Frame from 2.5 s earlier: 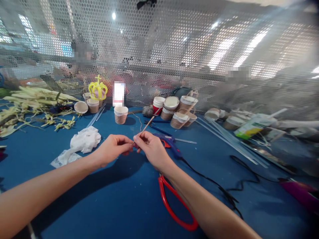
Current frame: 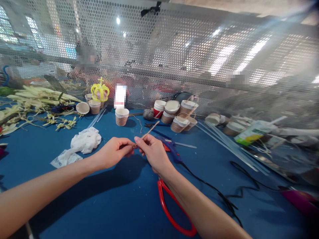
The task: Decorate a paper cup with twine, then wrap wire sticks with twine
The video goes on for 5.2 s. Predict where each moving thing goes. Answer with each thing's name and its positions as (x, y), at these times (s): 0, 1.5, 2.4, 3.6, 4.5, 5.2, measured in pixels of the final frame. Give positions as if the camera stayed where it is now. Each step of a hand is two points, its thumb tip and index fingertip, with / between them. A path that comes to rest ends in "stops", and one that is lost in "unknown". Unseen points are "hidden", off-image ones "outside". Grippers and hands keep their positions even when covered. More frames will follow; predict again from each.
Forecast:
twine-wrapped wire stick: (143, 137) (128, 152) (133, 139) (125, 137) (126, 134) (128, 136)
blue hot glue gun: (170, 145) (170, 145) (170, 145) (165, 142) (165, 145) (162, 154)
left hand: (134, 148)/(135, 153) (122, 152)/(123, 156) (133, 139)/(131, 143) (127, 136)/(127, 139) (126, 134)/(126, 137) (129, 136)/(128, 139)
right hand: (135, 137)/(138, 146) (130, 150)/(130, 155) (135, 140)/(136, 143) (169, 146)/(176, 150) (154, 151)/(152, 153) (150, 160)/(156, 176)

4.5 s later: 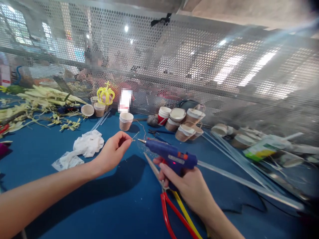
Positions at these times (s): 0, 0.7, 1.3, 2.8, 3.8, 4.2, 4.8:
twine-wrapped wire stick: (131, 141) (132, 143) (133, 143) (132, 143) (124, 160) (123, 161) (132, 138)
blue hot glue gun: (172, 156) (167, 164) (168, 164) (169, 164) (172, 163) (174, 160) (171, 145)
right hand: (160, 162)/(156, 163) (154, 171)/(160, 189) (155, 169)/(160, 188) (156, 169)/(158, 184) (158, 170)/(159, 182) (160, 165)/(161, 176) (166, 152)/(168, 156)

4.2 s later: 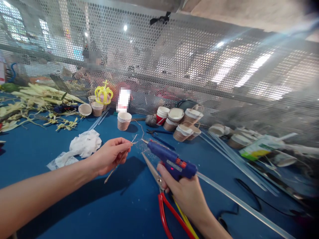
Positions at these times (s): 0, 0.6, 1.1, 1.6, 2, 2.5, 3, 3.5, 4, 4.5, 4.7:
twine-wrapped wire stick: (120, 161) (129, 138) (132, 140) (132, 143) (133, 146) (133, 143) (133, 143) (122, 158) (140, 159) stops
blue hot glue gun: (172, 161) (169, 145) (167, 149) (167, 148) (169, 149) (169, 151) (173, 147) (167, 151) (170, 155) stops
left hand: (134, 143)/(129, 149) (129, 140)/(127, 142) (131, 141)/(129, 144) (132, 143)/(130, 145) (133, 146)/(131, 149) (131, 144)/(130, 147) (133, 143)/(131, 146) (137, 146)/(135, 147) (140, 159)/(138, 163) stops
right hand: (157, 166)/(159, 177) (164, 153)/(166, 156) (161, 155)/(165, 160) (162, 155)/(166, 160) (163, 155)/(167, 161) (164, 159)/(167, 164) (170, 153)/(176, 161) (168, 152)/(171, 158) (155, 153)/(140, 161) (154, 154)/(140, 161) (152, 155)/(140, 162)

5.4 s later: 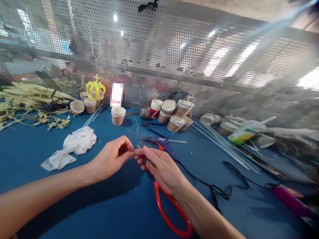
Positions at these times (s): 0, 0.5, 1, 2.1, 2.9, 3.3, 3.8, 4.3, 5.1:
left hand: (134, 151)/(132, 153) (133, 152)/(130, 151) (135, 151)/(130, 158) (134, 150)/(130, 154) (134, 150)/(131, 158) (134, 147)/(132, 153) (133, 147)/(131, 152) (132, 149)/(131, 153) (130, 146)/(129, 149)
right hand: (143, 147)/(135, 154) (142, 147)/(133, 152) (145, 145)/(136, 149) (146, 144)/(138, 146) (147, 144)/(137, 146) (147, 143)/(137, 144) (146, 144)/(137, 145) stops

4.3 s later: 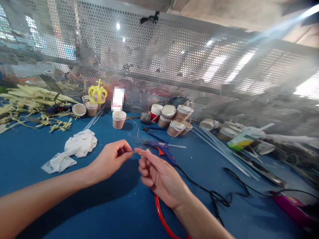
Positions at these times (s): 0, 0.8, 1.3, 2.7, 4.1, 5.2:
twine-wrapped wire stick: (134, 152) (133, 152) (132, 151) (123, 151) (123, 150) (122, 135)
left hand: (133, 153)/(131, 157) (130, 150)/(129, 153) (130, 151)/(129, 154) (124, 151)/(123, 155) (122, 150)/(122, 153) (123, 135)/(122, 141)
right hand: (145, 150)/(137, 150) (145, 150)/(136, 150) (146, 149)/(137, 152) (134, 161)/(137, 177) (132, 180)/(126, 172) (138, 115)/(137, 117)

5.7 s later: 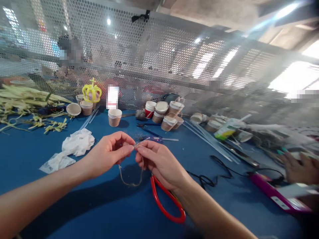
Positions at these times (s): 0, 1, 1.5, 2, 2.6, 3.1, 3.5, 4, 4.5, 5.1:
twine-wrapped wire stick: (133, 147) (134, 149) (135, 155) (134, 156) (134, 157) (133, 159) (134, 158) (133, 159) (138, 149) (127, 148)
loose piece of twine: (132, 185) (136, 187) (135, 197) (131, 199) (126, 197) (124, 201) (124, 200) (119, 199) (121, 186) hidden
left hand: (135, 146)/(133, 147) (134, 149)/(136, 150) (133, 156)/(136, 162) (133, 157)/(134, 163) (132, 157)/(134, 162) (130, 159)/(132, 164) (129, 158)/(132, 162) (129, 158)/(131, 162) (133, 155)/(134, 151) (134, 160)/(137, 160)
right hand: (136, 146)/(136, 151) (137, 152)/(138, 155) (140, 153)/(136, 152) (138, 158)/(133, 155) (138, 156)/(137, 157) (135, 158)/(137, 163) (136, 158)/(137, 163) (137, 161)/(133, 161) (142, 152)/(140, 154) (139, 153)/(137, 154)

